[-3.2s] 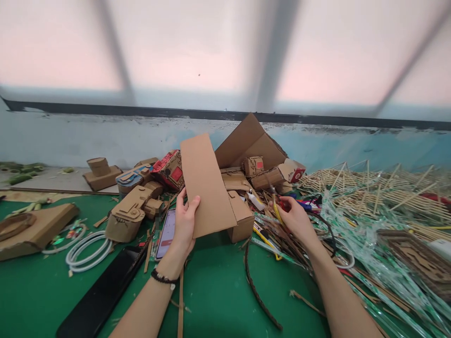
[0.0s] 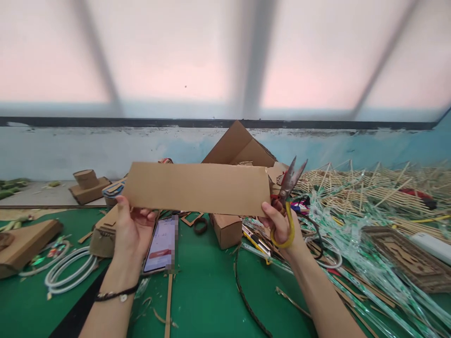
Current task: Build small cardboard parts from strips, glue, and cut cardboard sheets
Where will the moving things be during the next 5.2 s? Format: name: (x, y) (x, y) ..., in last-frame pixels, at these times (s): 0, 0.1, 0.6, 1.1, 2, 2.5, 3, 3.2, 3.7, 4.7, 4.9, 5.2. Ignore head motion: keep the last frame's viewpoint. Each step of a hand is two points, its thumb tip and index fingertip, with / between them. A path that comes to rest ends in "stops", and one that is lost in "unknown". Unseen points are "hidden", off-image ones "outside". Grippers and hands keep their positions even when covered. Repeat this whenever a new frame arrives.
long cardboard sheet: (197, 188) (195, 183) (139, 178) (150, 160) (213, 112) (220, 123) (230, 124) (228, 122) stops
scissors with yellow and red handles: (283, 200) (273, 204) (252, 221) (245, 230) (245, 229) (238, 231) (241, 231) (240, 232) (241, 233) (243, 229) stops
left hand: (124, 191)/(136, 194) (149, 192)/(153, 196) (169, 200)/(163, 194) (179, 201)/(168, 186) (212, 157)/(210, 166) (216, 157)/(213, 164) (223, 160)/(218, 162) (221, 160)/(217, 157) (219, 157)/(215, 153) (220, 156)/(216, 156) stops
right hand: (262, 202)/(262, 209) (252, 209)/(255, 216) (237, 226)/(243, 219) (232, 234)/(238, 229) (233, 231)/(227, 232) (228, 233)/(217, 237) (229, 229)/(220, 240) (229, 230)/(220, 237) (230, 235)/(221, 238) (233, 230)/(223, 236) stops

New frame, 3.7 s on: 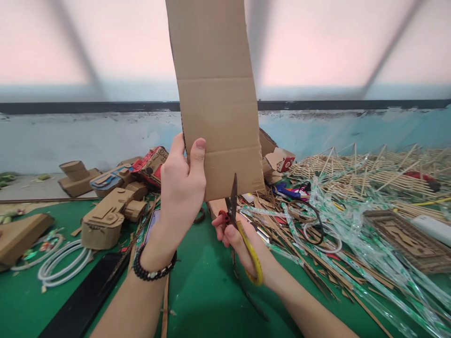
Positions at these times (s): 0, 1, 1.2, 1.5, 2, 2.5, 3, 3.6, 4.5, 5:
long cardboard sheet: (216, 92) (214, 90) (215, 90) (216, 89) (214, 87) (217, 85) (219, 83) (217, 82) (217, 82) (231, 72)
left hand: (206, 137)/(204, 135) (206, 136)/(205, 138) (206, 138)/(205, 140) (205, 139)/(205, 140) (205, 139)/(205, 139) (207, 138)/(204, 140) (212, 140)/(209, 139) (210, 142)/(208, 141) (211, 141)/(208, 143) (220, 147)/(215, 147)
right hand: (224, 226)/(215, 229) (226, 221)/(217, 227) (227, 221)/(217, 226) (226, 222)/(217, 227) (225, 223)/(216, 227) (224, 224)/(216, 226) (224, 221)/(218, 225) (226, 219)/(224, 231) (223, 218)/(230, 236) (227, 219)/(225, 232)

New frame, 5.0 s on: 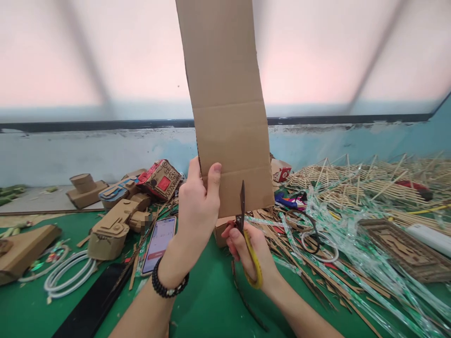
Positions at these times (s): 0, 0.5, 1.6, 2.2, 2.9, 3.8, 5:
long cardboard sheet: (228, 108) (226, 111) (246, 121) (242, 125) (209, 137) (214, 139) (180, 165)
scissors with yellow and red handles: (244, 229) (244, 227) (252, 229) (252, 228) (230, 229) (238, 226) (226, 236)
left hand: (221, 165)/(216, 164) (218, 164)/(215, 163) (231, 171)/(227, 170) (231, 172)/(228, 175) (201, 157)/(201, 160) (208, 160)/(206, 161) (154, 148)/(143, 150)
right hand: (228, 226)/(226, 240) (228, 226)/(232, 244) (230, 222)/(229, 238) (224, 226)/(232, 244) (224, 239)/(217, 244) (227, 233)/(223, 240) (219, 242)/(225, 256)

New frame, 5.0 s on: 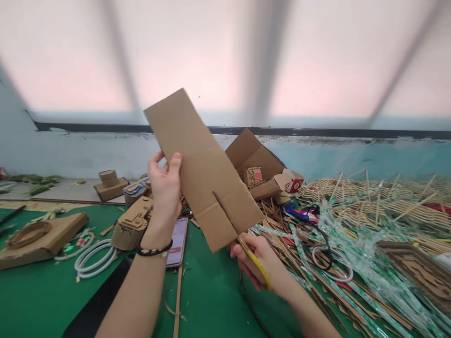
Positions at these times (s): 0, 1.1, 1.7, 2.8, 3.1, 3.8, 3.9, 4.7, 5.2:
long cardboard sheet: (201, 169) (165, 170) (201, 246) (184, 294) (207, 303) (269, 315) (274, 309) (287, 305) (279, 297)
scissors with yellow and red handles: (240, 238) (300, 286) (277, 228) (287, 241) stops
yellow utility knife: hidden (264, 250) (264, 250) (264, 250) (267, 243) (271, 231) (276, 220) (267, 217) (259, 217)
small plain cardboard box: hidden (234, 224) (234, 224) (213, 219) (211, 219) (206, 218) stops
left hand: (181, 153)/(171, 154) (155, 150)/(159, 153) (188, 189)/(189, 187) (183, 212)/(185, 212) (210, 235)/(210, 229) (248, 241)/(231, 221) (249, 240)/(236, 223) (256, 248)/(246, 229) (255, 275)/(253, 258)
right hand: (232, 243)/(236, 258) (276, 290)/(290, 301) (269, 225)/(271, 220) (209, 249)/(203, 226) (231, 227)/(229, 213) (269, 221)/(264, 218) (275, 213)/(270, 209) (260, 218)/(255, 213) (256, 223)/(249, 216)

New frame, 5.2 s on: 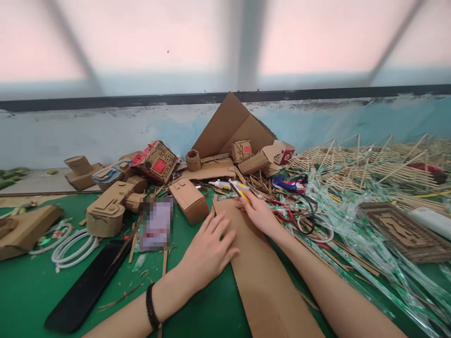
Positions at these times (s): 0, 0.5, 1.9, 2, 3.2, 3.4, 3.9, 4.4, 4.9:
long cardboard sheet: (259, 266) (250, 254) (258, 266) (265, 271) (264, 252) stops
yellow utility knife: (242, 193) (244, 200) (277, 189) (275, 192) (232, 212) (232, 212) (233, 213) stops
left hand: (237, 249)/(236, 233) (239, 239)/(238, 220) (200, 167)/(204, 163) (215, 196)/(218, 190) (237, 234)/(223, 208) stops
right hand: (240, 199)/(235, 193) (239, 196)/(235, 187) (272, 181)/(267, 177) (270, 184)/(266, 181) (241, 216)/(228, 209) (241, 216)/(227, 209) (240, 216)/(233, 214) (241, 221)/(236, 219) (240, 222)/(238, 219)

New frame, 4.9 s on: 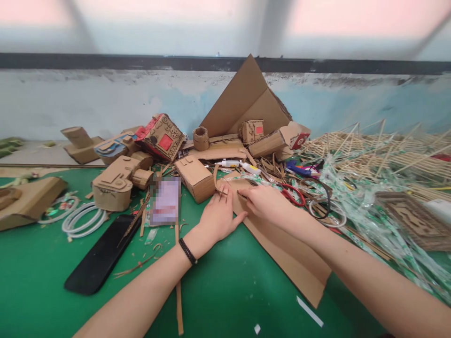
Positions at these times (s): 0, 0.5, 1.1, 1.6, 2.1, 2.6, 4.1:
long cardboard sheet: (273, 235) (274, 234) (271, 233) (271, 230) (268, 228) (267, 231) (257, 215)
yellow utility knife: (246, 196) (247, 199) (250, 202) (256, 209) (262, 216) (267, 222) (268, 224)
left hand: (246, 213)/(232, 188) (248, 214)/(232, 190) (248, 213)/(231, 189) (247, 213)/(231, 189) (247, 214)/(232, 190) (259, 228)/(243, 204) (254, 221)/(239, 198)
right hand: (250, 202)/(247, 200) (250, 205)/(249, 205) (252, 209)/(251, 206) (258, 214)/(254, 211) (272, 224)/(261, 215) (276, 229)/(263, 219) (277, 229)/(263, 218)

